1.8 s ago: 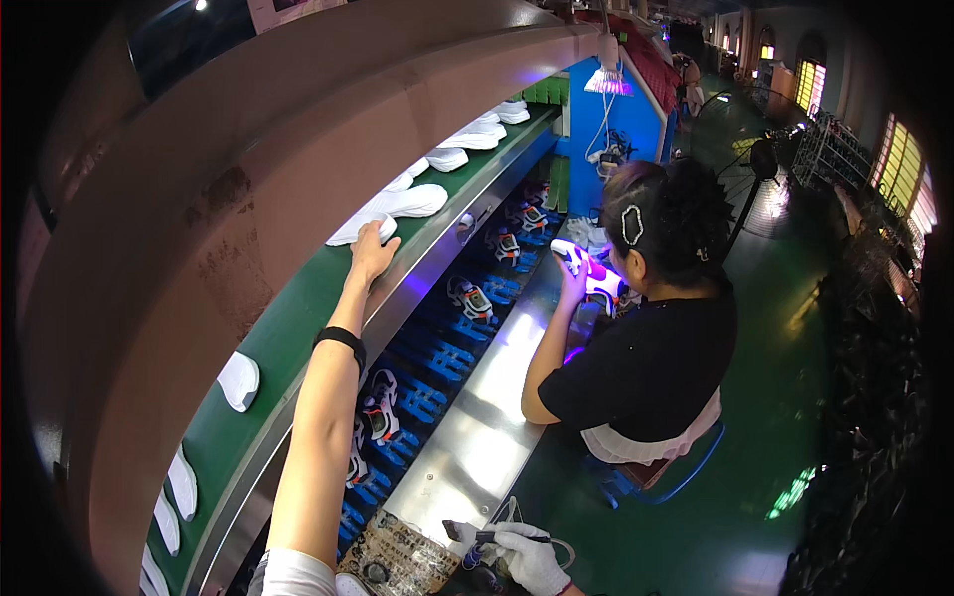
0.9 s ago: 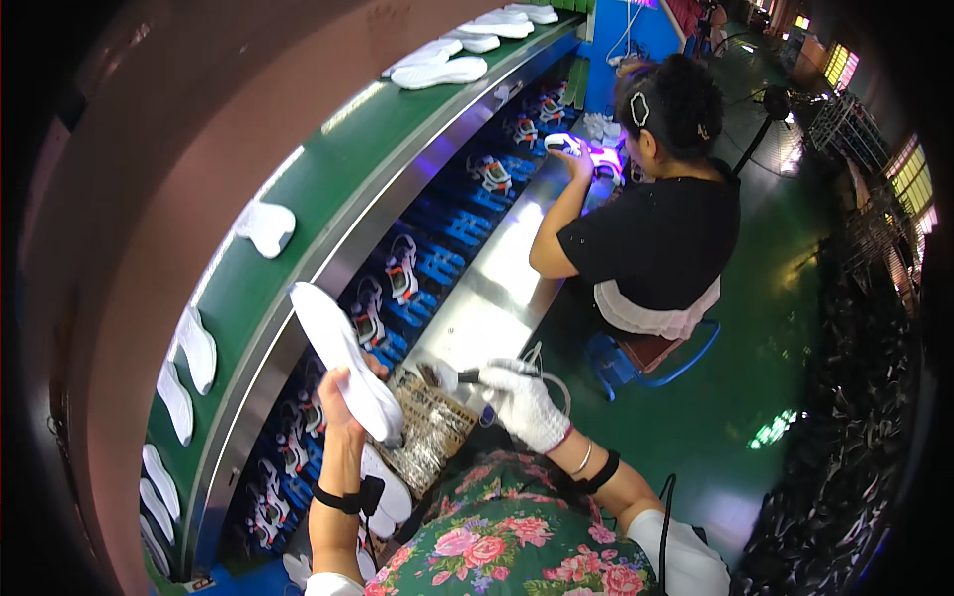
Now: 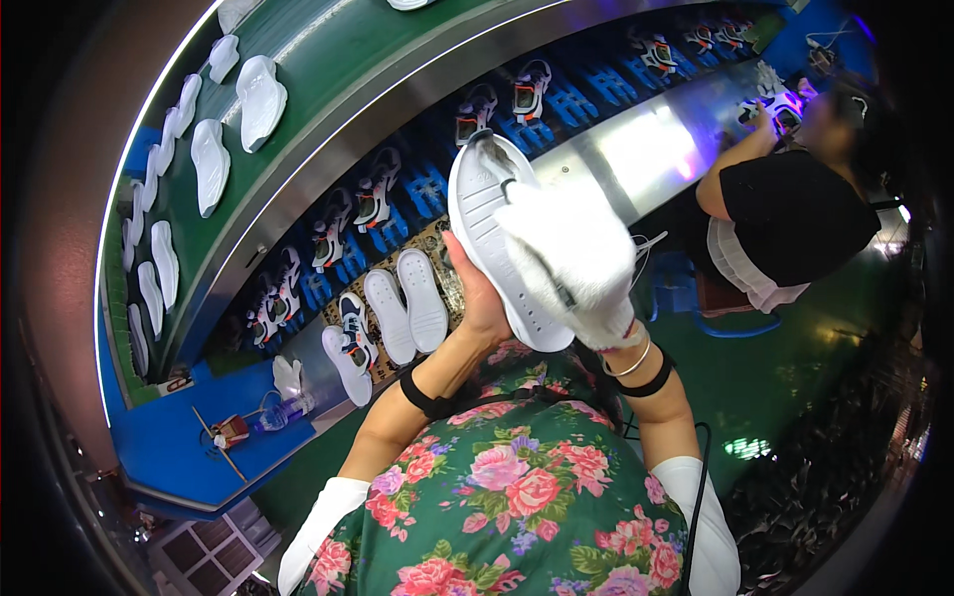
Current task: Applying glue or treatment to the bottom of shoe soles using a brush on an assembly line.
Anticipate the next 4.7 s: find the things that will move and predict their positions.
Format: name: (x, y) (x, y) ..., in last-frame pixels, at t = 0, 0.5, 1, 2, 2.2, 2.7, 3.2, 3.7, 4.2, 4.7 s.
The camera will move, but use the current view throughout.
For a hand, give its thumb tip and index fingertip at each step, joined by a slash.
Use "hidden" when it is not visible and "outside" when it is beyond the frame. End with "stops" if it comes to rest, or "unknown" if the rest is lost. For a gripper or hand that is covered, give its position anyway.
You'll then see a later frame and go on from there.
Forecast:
white shoe sole: (504, 246) (486, 249) (482, 247) (457, 211) (465, 220) (492, 229) (524, 252) (515, 227) (516, 240) (497, 203)
black-handled glue brush with tube: (516, 194) (488, 247) (514, 236) (513, 292) (502, 326) (525, 324) (557, 259) (559, 222) (529, 233) (556, 206)
left hand: (436, 231)/(514, 203) (426, 228)/(491, 201) (419, 225)/(488, 207) (383, 196)/(484, 194) (395, 190)/(499, 187) (437, 180)/(527, 199) (490, 240)/(528, 234) (474, 229)/(535, 218) (482, 244)/(540, 231) (453, 207)/(532, 185)
right hand: (527, 248)/(514, 221) (520, 275)/(509, 250) (531, 283)/(523, 268) (525, 328)/(514, 314) (529, 349)/(517, 336) (547, 321)/(541, 310) (573, 272)/(569, 259) (574, 254)/(575, 231) (558, 266)/(549, 242) (571, 251)/(570, 234)

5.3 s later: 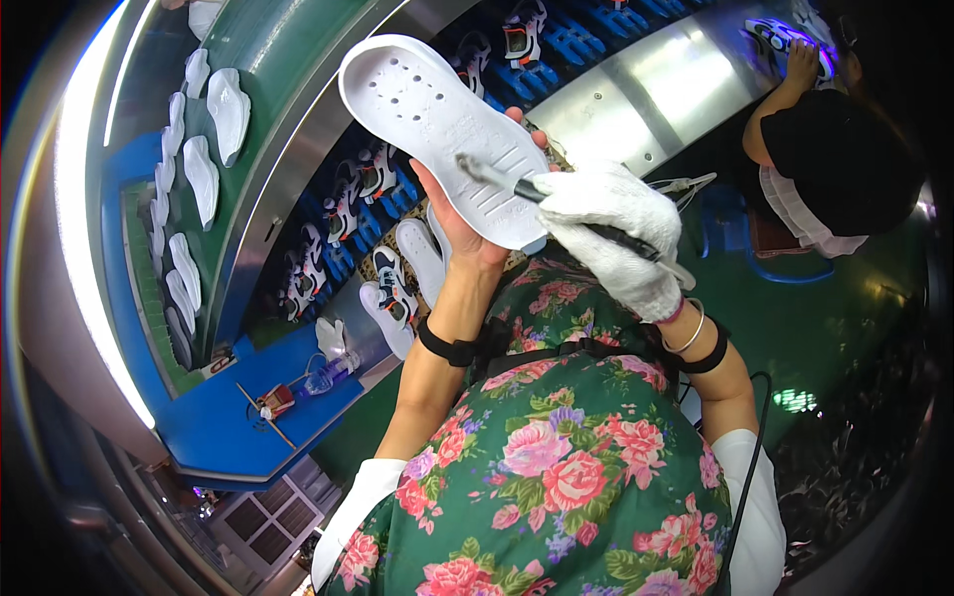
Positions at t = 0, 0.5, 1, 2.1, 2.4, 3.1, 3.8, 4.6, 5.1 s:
white shoe sole: (447, 143) (458, 138) (486, 132) (552, 139) (567, 145) (533, 133) (516, 113) outside outside
black-handled glue brush with tube: (531, 191) (527, 246) (555, 235) (561, 284) (609, 201) (551, 297) (575, 187) (699, 129) (695, 132)
left hand: (397, 162)/(490, 106) (398, 162)/(494, 102) (406, 143)/(521, 103) (472, 115)/(582, 110) (497, 123)/(585, 119) (462, 123)/(564, 104) (454, 124)/(548, 96) outside outside
right hand: (554, 234)/(542, 217) (559, 276)/(547, 263) (578, 270)/(570, 254) (592, 286)/(589, 273) (640, 207)/(632, 189) (583, 300)/(575, 285) (598, 199)/(593, 174) (717, 138)/(716, 120) (714, 141)/(714, 126)

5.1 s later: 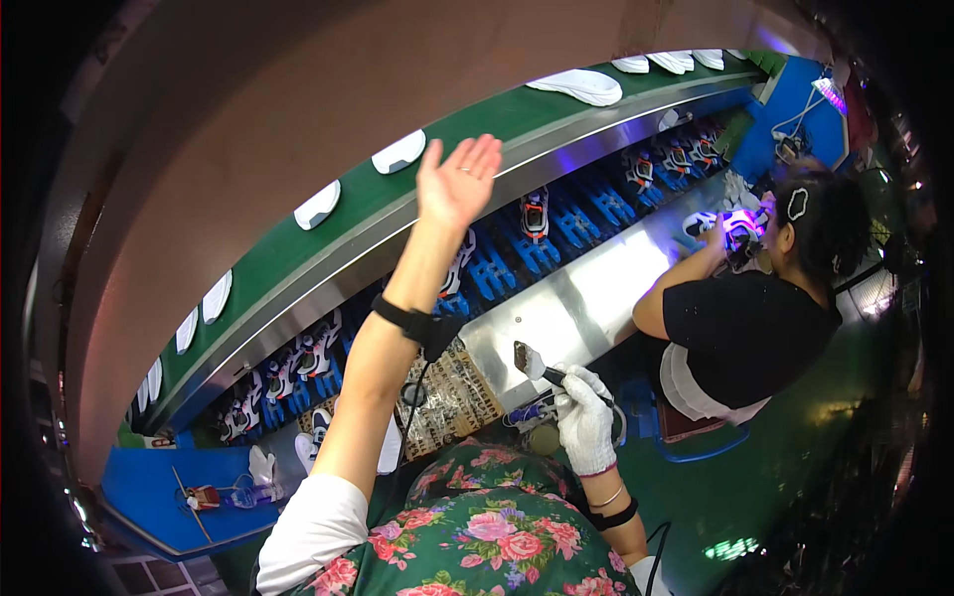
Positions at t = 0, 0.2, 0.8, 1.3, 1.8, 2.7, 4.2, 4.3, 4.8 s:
white shoe sole: (575, 86) (575, 86) (547, 90) (452, 339) (458, 385) (426, 399) (412, 381) (414, 382) (429, 388)
black-handled glue brush with tube: (556, 377) (569, 378) (577, 379) (529, 377) (473, 372) (434, 388) (424, 462) (423, 467) (450, 411)
left hand: (434, 138)/(471, 135) (558, 108)/(536, 90) (511, 80)/(512, 82) (437, 350)/(468, 339) (399, 358)/(470, 347) (372, 374)/(438, 356) (359, 345)/(442, 348) (362, 345)/(444, 350) (407, 361)/(454, 369)
right hand: (572, 383)/(574, 371) (583, 386)/(585, 372) (588, 387)/(590, 375) (546, 387)/(544, 370) (485, 398)/(487, 387) (451, 425)/(439, 410) (444, 488)/(428, 478) (445, 490)/(430, 479) (466, 428)/(464, 417)

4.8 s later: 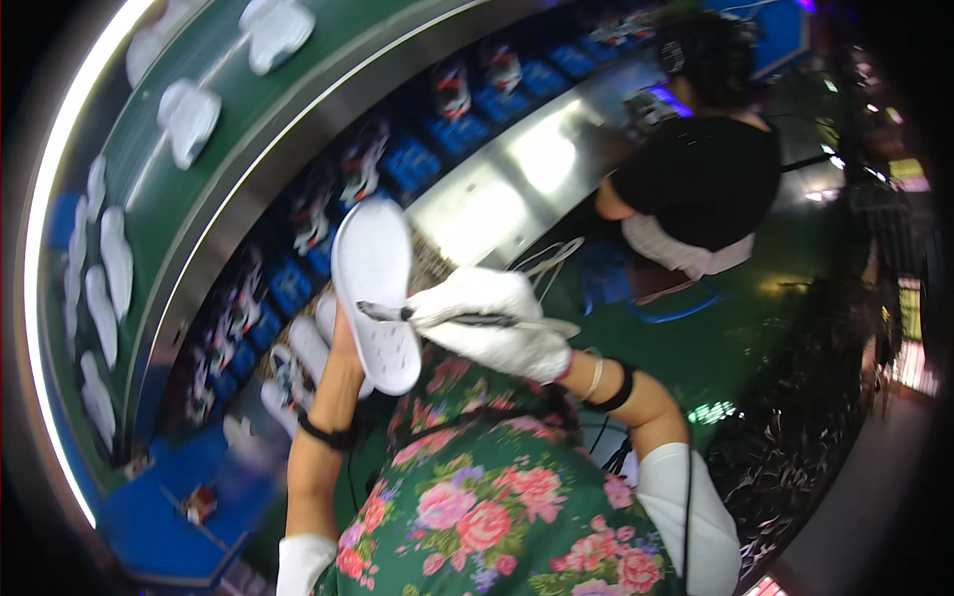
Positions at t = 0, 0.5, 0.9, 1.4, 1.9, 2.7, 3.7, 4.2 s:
white shoe sole: (377, 295) (402, 293) (387, 279) (411, 272) (384, 259) (360, 234) (384, 230) (420, 221)
black-handled glue brush with tube: (411, 314) (422, 316) (422, 294) (404, 235) (391, 277) (417, 274) (439, 311) (452, 318)
left hand: (346, 270)/(400, 267) (352, 289)/(392, 268) (347, 289)/(406, 259) (366, 289)/(425, 263) (348, 270)/(412, 242) (315, 254)/(390, 208) (321, 244)/(409, 210) (352, 219)/(447, 205)
right hand: (435, 330)/(430, 317) (437, 340)/(425, 327) (436, 319)/(432, 298) (428, 289)/(407, 267) (428, 298)/(410, 281) (436, 316)/(426, 302) (458, 327)/(456, 318) (472, 331)/(464, 319)

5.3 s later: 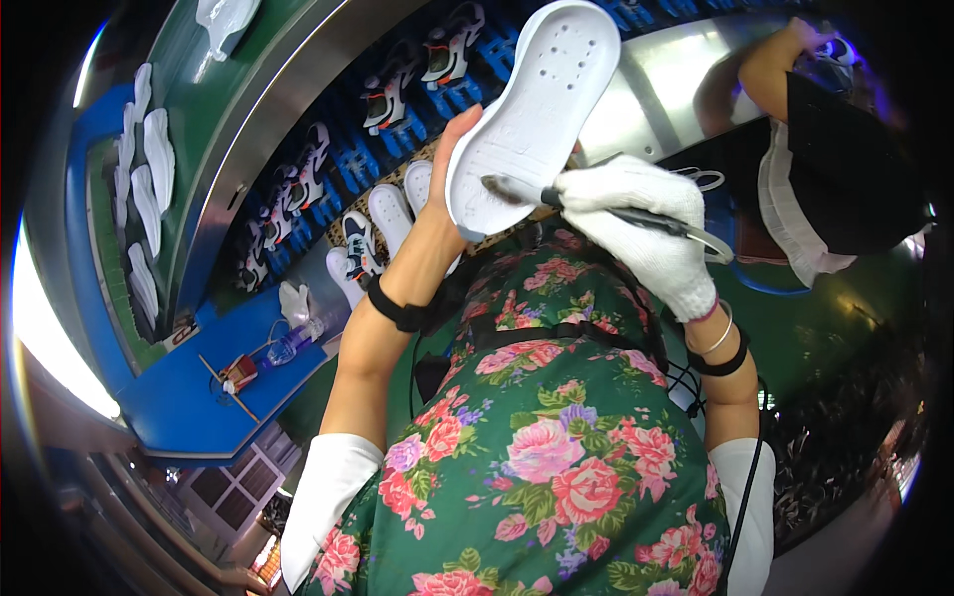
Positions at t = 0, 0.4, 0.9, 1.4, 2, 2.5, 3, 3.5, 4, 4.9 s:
white shoe sole: (529, 122) (523, 147) (409, 205) (434, 233) (420, 221) (424, 211) stops
white shoe sole: hidden hidden hidden hidden hidden hidden hidden hidden (428, 76) (514, 181)
black-handled glue brush with tube: (556, 197) (567, 173) (543, 194) (540, 188) (542, 184) (593, 156) (711, 163) (711, 159) (703, 136) (498, 185)
left hand: (461, 105)/(551, 105) (468, 138)/(546, 132) (377, 224)/(419, 186) (406, 255)/(436, 227) (398, 268)/(427, 238) (441, 195)/(456, 200) unknown
right hand: (583, 218)/(581, 201) (587, 207)/(576, 184) (572, 198)/(561, 177) (567, 189)/(557, 171) (566, 182)/(556, 163) (618, 162)/(620, 146) (719, 182)/(727, 168) (719, 177)/(720, 160) (719, 167)/(726, 148) (544, 218)/(523, 196)

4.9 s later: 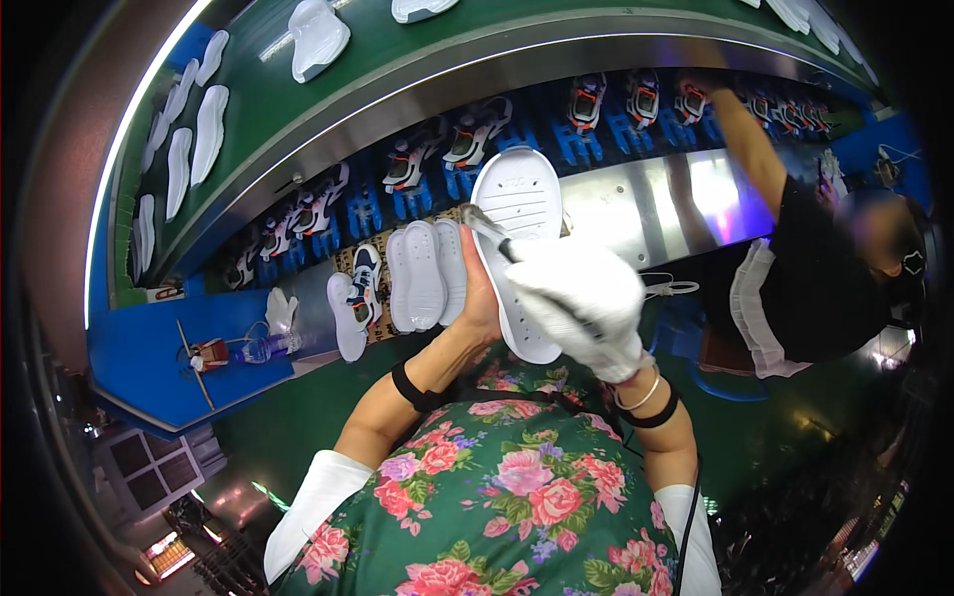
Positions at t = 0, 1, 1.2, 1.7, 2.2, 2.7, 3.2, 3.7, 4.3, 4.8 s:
white shoe sole: (519, 253) (491, 211) (488, 214) (475, 211) (503, 227) (506, 236) (508, 268) (513, 250) (511, 255) (494, 217)
black-handled glue brush with tube: (511, 250) (495, 292) (514, 260) (506, 319) (510, 312) (550, 283) (544, 280) (555, 227) (545, 230) (511, 284)
left hand: (461, 222)/(542, 214) (423, 202)/(527, 200) (411, 199)/(518, 195) (402, 184)/(502, 180) (427, 176)/(533, 194) (460, 194)/(537, 214) (463, 260)/(508, 244) (461, 248)/(535, 246) (463, 252)/(531, 242) (445, 221)/(530, 208)
right hand: (536, 282)/(527, 261) (527, 312)/(516, 298) (534, 306)/(520, 290) (531, 341)/(522, 326) (532, 355)/(517, 342) (565, 302)/(561, 285) (562, 300)/(557, 286) (572, 265)/(567, 243) (560, 277)/(555, 256) (537, 313)/(528, 296)

